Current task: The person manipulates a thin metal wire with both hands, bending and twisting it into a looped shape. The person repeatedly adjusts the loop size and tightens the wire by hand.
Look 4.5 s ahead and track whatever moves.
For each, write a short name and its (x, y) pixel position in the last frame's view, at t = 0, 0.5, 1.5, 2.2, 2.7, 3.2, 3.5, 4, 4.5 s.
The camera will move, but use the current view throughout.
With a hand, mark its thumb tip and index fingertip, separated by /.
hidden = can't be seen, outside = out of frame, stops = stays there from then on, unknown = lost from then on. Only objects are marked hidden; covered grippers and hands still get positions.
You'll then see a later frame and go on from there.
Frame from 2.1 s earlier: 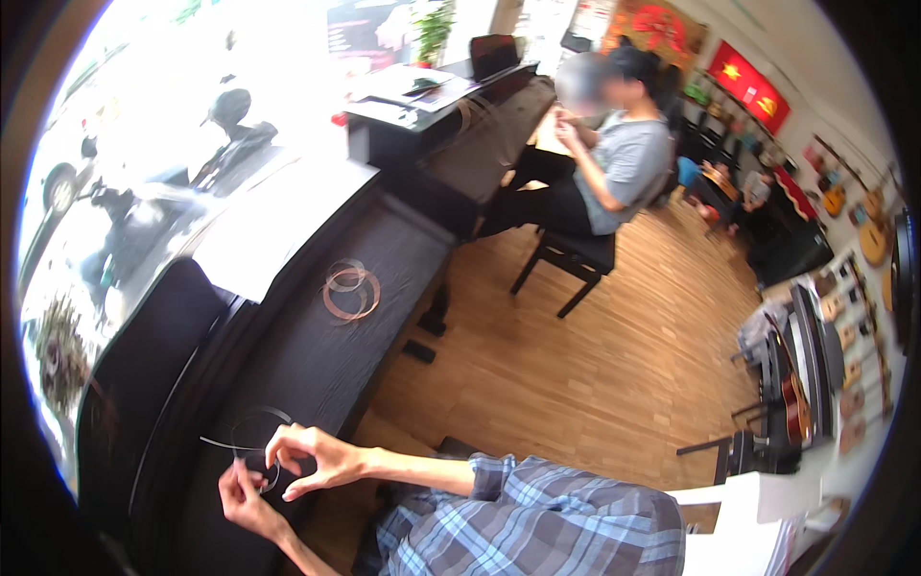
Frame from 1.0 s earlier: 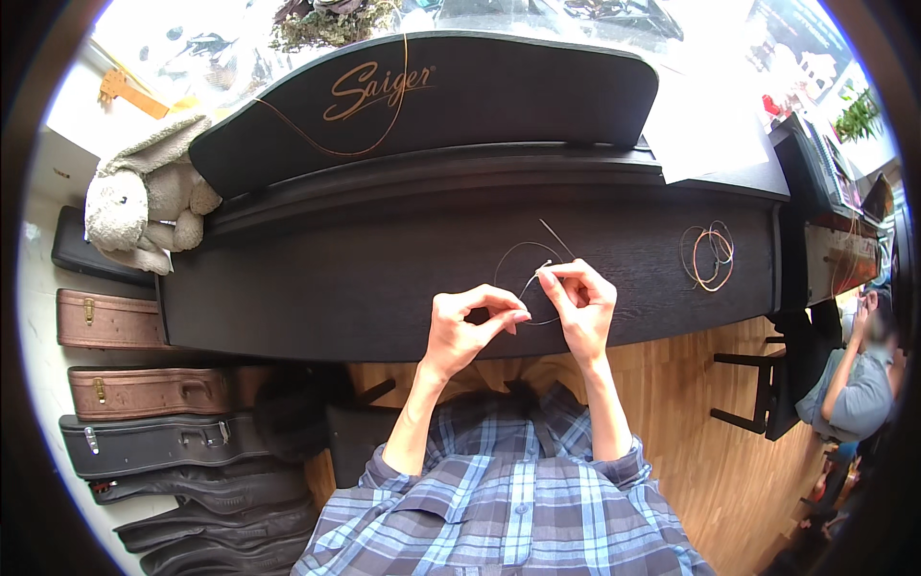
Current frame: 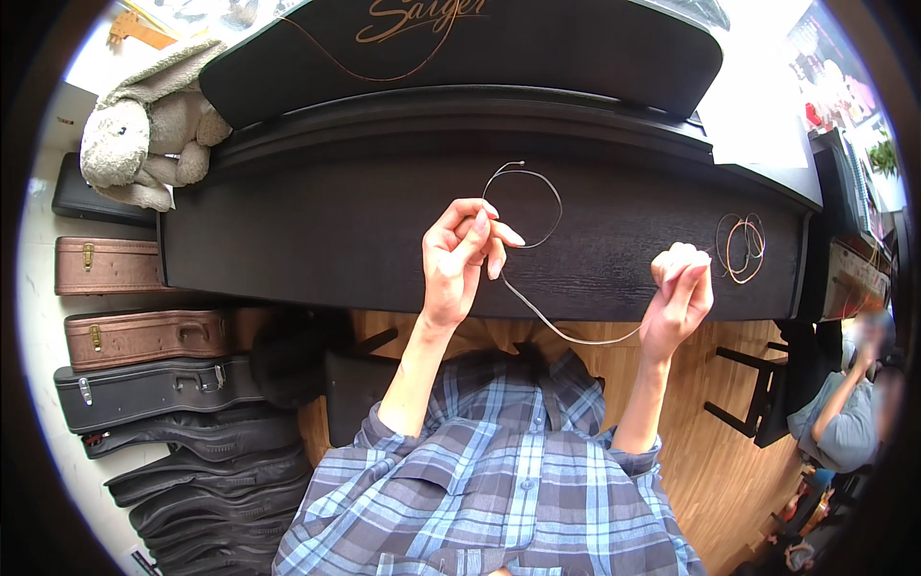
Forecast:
thin silver metal wire: (525, 245) (536, 256) (559, 251) (562, 286) (569, 284) (568, 270) (563, 265) (557, 258) (556, 278)
left hand: (476, 215)/(491, 214) (487, 224)/(500, 227) (517, 236)/(524, 228) (537, 258)/(544, 252) (534, 252)/(540, 247) (497, 226)/(510, 228) (496, 223)/(509, 225) (518, 234)/(525, 234) (526, 252)/(532, 248)
right hand: (700, 263)/(669, 282) (745, 265)/(719, 248) (606, 278)/(582, 279) (602, 278)/(565, 252) (628, 272)/(604, 265) (723, 280)/(708, 273) (745, 292)/(738, 286) (595, 303)/(593, 321) (593, 272)/(584, 281)

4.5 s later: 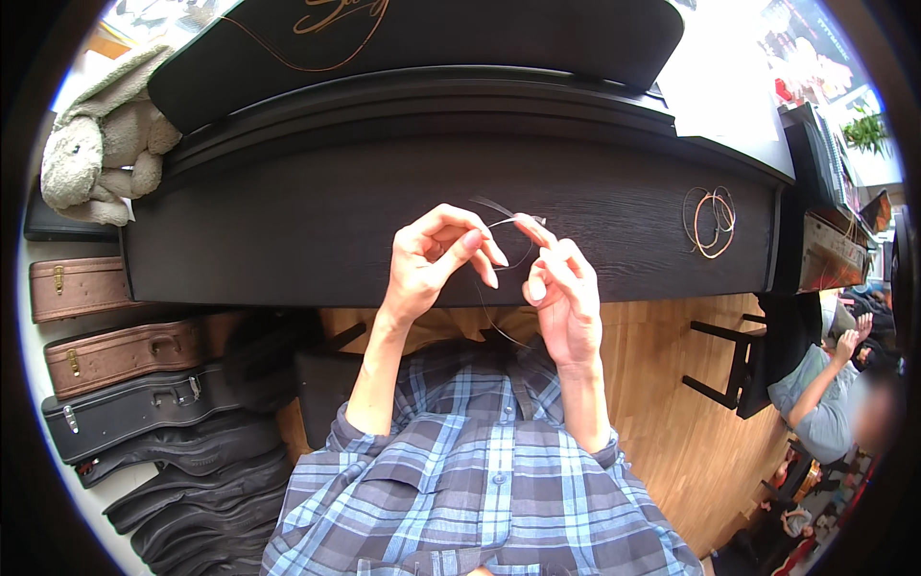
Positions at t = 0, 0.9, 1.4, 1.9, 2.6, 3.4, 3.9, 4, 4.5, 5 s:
thin silver metal wire: (511, 262) (521, 270) (516, 234) (523, 251) (488, 277) (485, 285) (477, 301) (476, 303) (487, 290) (508, 240)
left hand: (478, 237)/(484, 232) (472, 240)/(479, 240) (457, 214)/(468, 213) (455, 208)/(466, 206) (464, 214)/(472, 211) (488, 244)/(488, 232) (492, 250)/(493, 240) (493, 251)/(494, 242) (474, 235)/(478, 233) (439, 213)/(455, 213)
right hand: (550, 254)/(542, 264) (571, 252)/(559, 221) (700, 268)/(693, 241) (716, 279)/(724, 264) (539, 277)/(559, 263) (511, 267)/(536, 231) (491, 305)/(476, 282) (496, 303)/(490, 285) (569, 263)/(544, 263) (702, 270)/(692, 259)

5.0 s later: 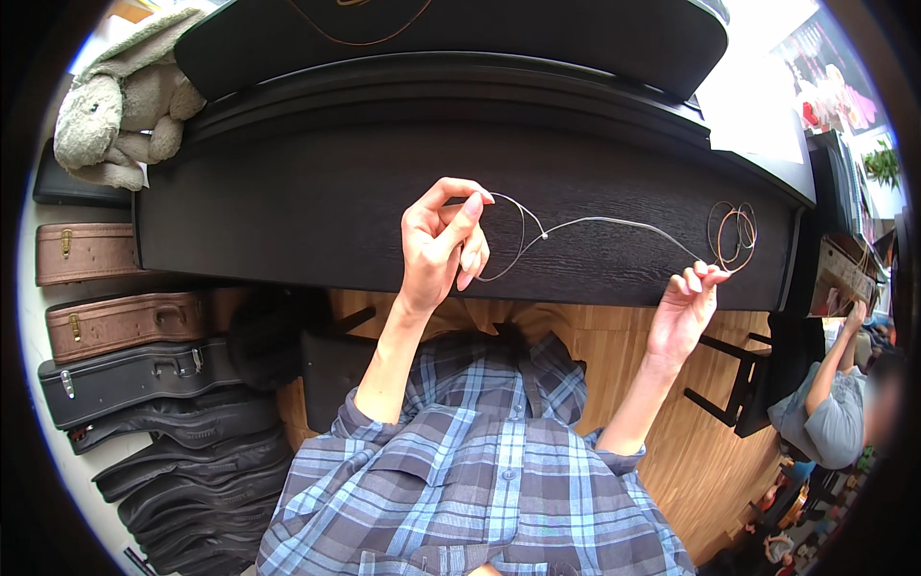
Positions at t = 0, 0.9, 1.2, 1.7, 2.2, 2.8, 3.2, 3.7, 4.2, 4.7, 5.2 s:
thin silver metal wire: (538, 235) (524, 281) (530, 287) (537, 297) (539, 296) (546, 274) (551, 262) (542, 260) (527, 271) (524, 264) (529, 270)
left hand: (474, 201)/(488, 202) (519, 221)/(521, 216) (527, 236)/(528, 224) (527, 250)/(533, 235) (525, 245)/(530, 232) (519, 232)/(526, 225) (512, 222)/(520, 216) (510, 220)/(518, 215) (504, 209)/(512, 205) (502, 203)/(507, 200) (511, 209)/(512, 210)
right hand: (722, 283)/(713, 271) (589, 307)/(595, 294) (539, 287)/(571, 246) (563, 282)/(552, 277) (593, 263)/(558, 265) (660, 256)/(633, 263) (694, 263)/(669, 268) (613, 192)/(596, 195) (586, 349)/(577, 323) (651, 327)/(655, 317) (531, 382)/(537, 361)

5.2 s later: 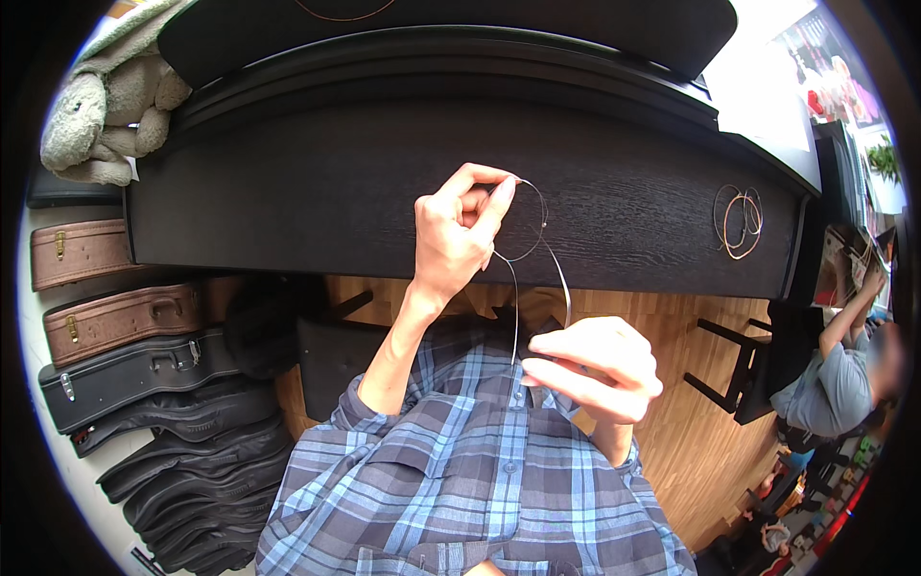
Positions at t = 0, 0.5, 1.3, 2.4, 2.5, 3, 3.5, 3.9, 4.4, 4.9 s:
thin silver metal wire: (530, 253) (526, 271) (530, 259) (544, 247) (548, 245) (554, 250) (537, 254) (551, 261) (509, 238) (518, 237)
left hand: (510, 190)/(512, 190) (514, 202)/(519, 198) (515, 217)/(522, 208) (499, 195)/(508, 190) (502, 196)/(510, 191) (511, 197)/(516, 194) (512, 195)/(515, 191) (521, 201)/(524, 195) (479, 189)/(486, 175) (474, 206)/(481, 197)
right hand: (533, 372)/(540, 351) (514, 312)/(515, 290) (510, 318)/(505, 295) (681, 251)/(691, 237) (694, 252)/(708, 238) (747, 289)/(748, 285) (607, 314)/(629, 301) (568, 299)/(587, 287) (521, 285)/(519, 264) (508, 254)/(540, 203)

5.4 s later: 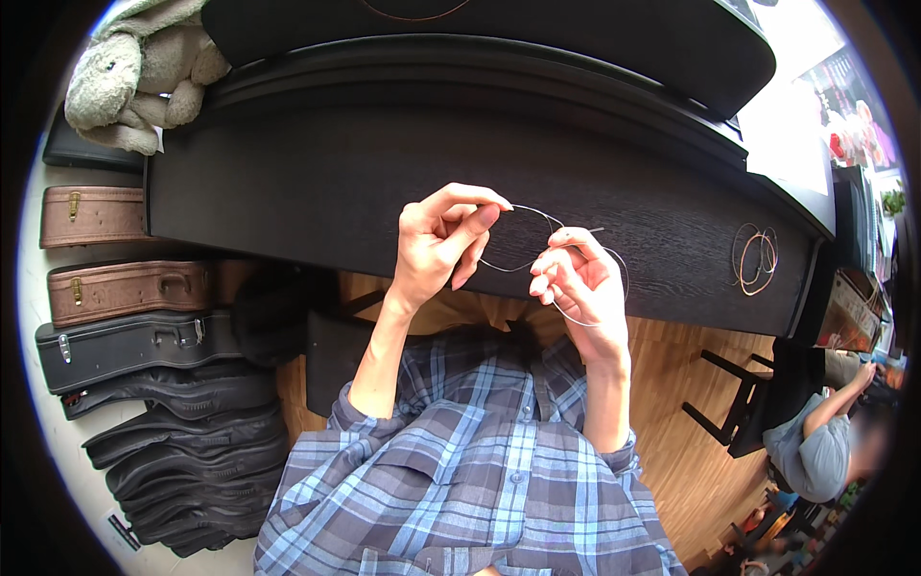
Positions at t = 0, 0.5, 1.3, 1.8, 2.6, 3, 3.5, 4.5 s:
thin silver metal wire: (544, 252) (544, 249) (532, 253) (528, 250) (543, 251) (543, 243) (565, 202) (545, 234)
left hand: (492, 211)/(503, 204) (488, 205)/(498, 200) (506, 201)/(511, 195) (501, 194)/(506, 188) (513, 206)/(520, 194) (506, 197)/(506, 181) (507, 209)/(479, 165) (509, 291)/(492, 250)
right hand: (557, 258)/(552, 241) (614, 242)/(605, 241) (567, 244)/(598, 219) (518, 293)/(526, 289) (626, 300)/(634, 299) (678, 233)/(671, 233) (662, 240)/(657, 244) (662, 245)/(660, 248)

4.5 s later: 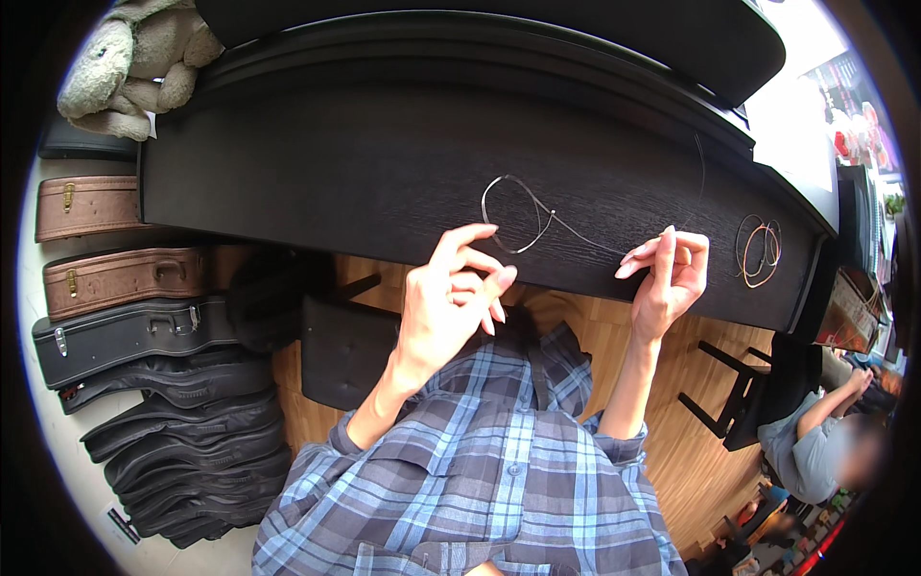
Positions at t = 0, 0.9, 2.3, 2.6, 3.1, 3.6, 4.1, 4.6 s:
thin silver metal wire: (547, 219) (549, 205) (535, 209) (542, 208) (541, 208) (535, 203) (532, 208) (527, 199)
left hand: (509, 277)/(491, 234) (481, 170)/(505, 182) (441, 164)/(476, 184) (464, 171)/(495, 189) (450, 165)/(486, 187) (440, 162)/(473, 188) (440, 160)/(471, 181) (452, 169)/(473, 171)
right hand: (667, 233)/(664, 237) (662, 290)/(655, 273) (705, 289)/(690, 276) (658, 270)/(657, 267) (679, 272)/(666, 275) (656, 236)/(660, 235) (618, 241)/(631, 228) (651, 239)/(674, 227)

